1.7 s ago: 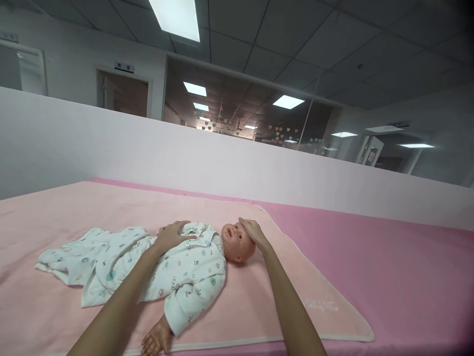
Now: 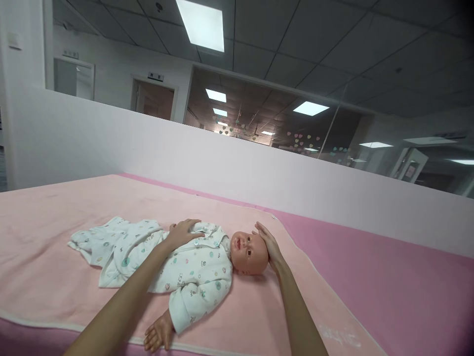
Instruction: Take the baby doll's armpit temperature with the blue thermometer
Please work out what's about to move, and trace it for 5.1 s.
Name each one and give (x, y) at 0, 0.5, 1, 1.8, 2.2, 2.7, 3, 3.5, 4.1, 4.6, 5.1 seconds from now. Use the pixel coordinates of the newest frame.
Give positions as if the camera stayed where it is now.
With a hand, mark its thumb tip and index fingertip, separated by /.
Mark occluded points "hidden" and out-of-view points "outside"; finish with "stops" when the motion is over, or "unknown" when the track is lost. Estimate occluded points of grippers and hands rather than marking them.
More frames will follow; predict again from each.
right hand: (258, 231)/(258, 221) (257, 231)/(249, 233) (257, 231)/(254, 223) (257, 231)/(250, 231) stops

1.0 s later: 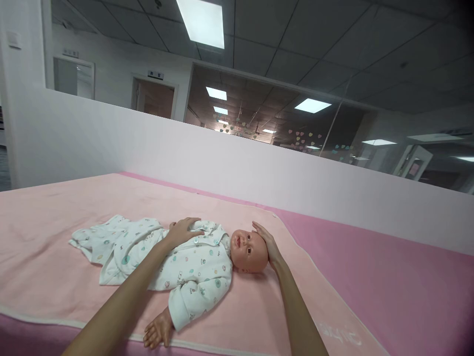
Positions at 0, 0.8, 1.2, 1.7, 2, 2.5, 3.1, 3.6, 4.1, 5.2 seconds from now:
right hand: (257, 229)/(254, 221) (257, 229)/(250, 229) stops

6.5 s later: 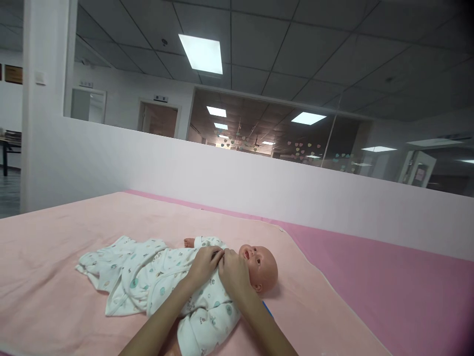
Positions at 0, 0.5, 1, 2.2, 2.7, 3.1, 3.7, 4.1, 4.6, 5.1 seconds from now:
left hand: (224, 250)/(227, 259) (224, 247)/(223, 259) (225, 257)/(231, 254) (223, 257)/(229, 257) (220, 263)/(229, 257) (221, 263)/(228, 253) (219, 256)/(223, 251) (204, 260)/(209, 255) (204, 264)/(210, 255) (203, 264)/(209, 259)
right hand: (226, 257)/(223, 259) (229, 265)/(222, 259) (231, 262)/(222, 261) (231, 261)/(223, 257) (231, 263)/(223, 257) (231, 262)/(223, 258) (228, 262)/(223, 256) (215, 263)/(208, 261) (211, 260)/(209, 261) (211, 258)/(208, 260)

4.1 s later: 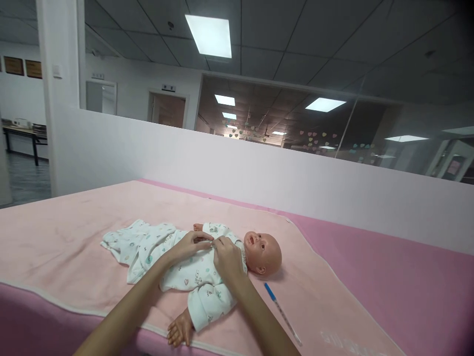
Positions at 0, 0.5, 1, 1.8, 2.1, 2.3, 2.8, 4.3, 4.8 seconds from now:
left hand: (210, 243)/(215, 239) (210, 247)/(216, 240) (210, 247)/(216, 243) (209, 243)/(213, 239) (205, 244)/(209, 245) (192, 243)/(195, 247) (189, 253)/(196, 248) (192, 246)/(191, 220) (269, 238)/(275, 250)
right hand: (221, 247)/(214, 245) (217, 244)/(216, 245) (217, 242)/(215, 244) (215, 246)/(212, 238) (215, 248)/(210, 238) (208, 248)/(202, 245) (199, 245)/(197, 247) (237, 264)/(235, 261) (290, 316)/(288, 317)

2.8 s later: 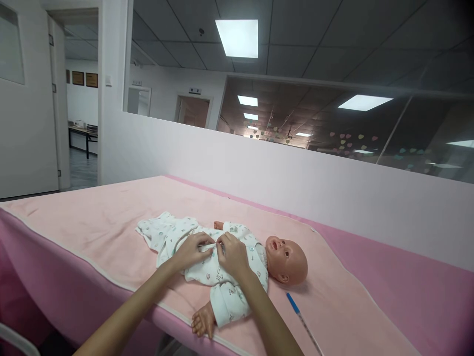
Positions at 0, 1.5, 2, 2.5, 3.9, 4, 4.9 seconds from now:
blue-tipped thermometer: (304, 324) (304, 324) (304, 324) (303, 325) (247, 229) (258, 220) (318, 250)
left hand: (211, 249)/(217, 246) (219, 243)/(217, 217) (294, 247)/(301, 261) (287, 247)/(294, 264) (237, 234)/(240, 238) (240, 239)/(244, 242) (241, 244)/(246, 247)
right hand: (221, 243)/(219, 245) (261, 268)/(258, 265) (318, 337)/(315, 337) (308, 336)/(308, 336) (276, 194)/(275, 204) (262, 201)/(270, 198) (275, 238)/(277, 224)

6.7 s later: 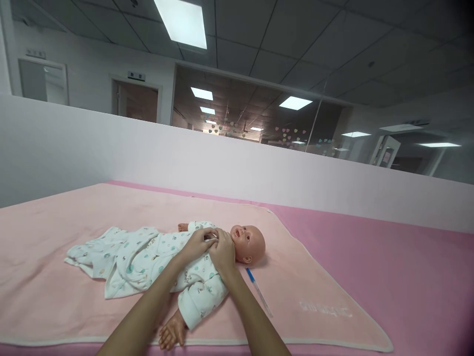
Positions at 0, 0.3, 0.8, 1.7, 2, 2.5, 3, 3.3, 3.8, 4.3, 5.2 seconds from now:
left hand: (215, 241)/(220, 237) (217, 241)/(221, 237) (214, 239)/(219, 236) (216, 240)/(218, 237) (216, 237)/(218, 237) (198, 238)/(201, 243) (193, 248)/(198, 247) (195, 244)/(199, 244) (197, 246)/(201, 243) (197, 244)/(198, 244) (175, 253)/(179, 252)
right hand: (218, 244)/(211, 233) (220, 245)/(214, 233) (219, 243)/(214, 234) (221, 244)/(216, 235) (221, 243)/(216, 236) (222, 247)/(215, 240) (222, 246)/(214, 241) (221, 246)/(213, 241) (222, 245)/(213, 244) (223, 246)/(215, 247) (223, 245)/(215, 247)

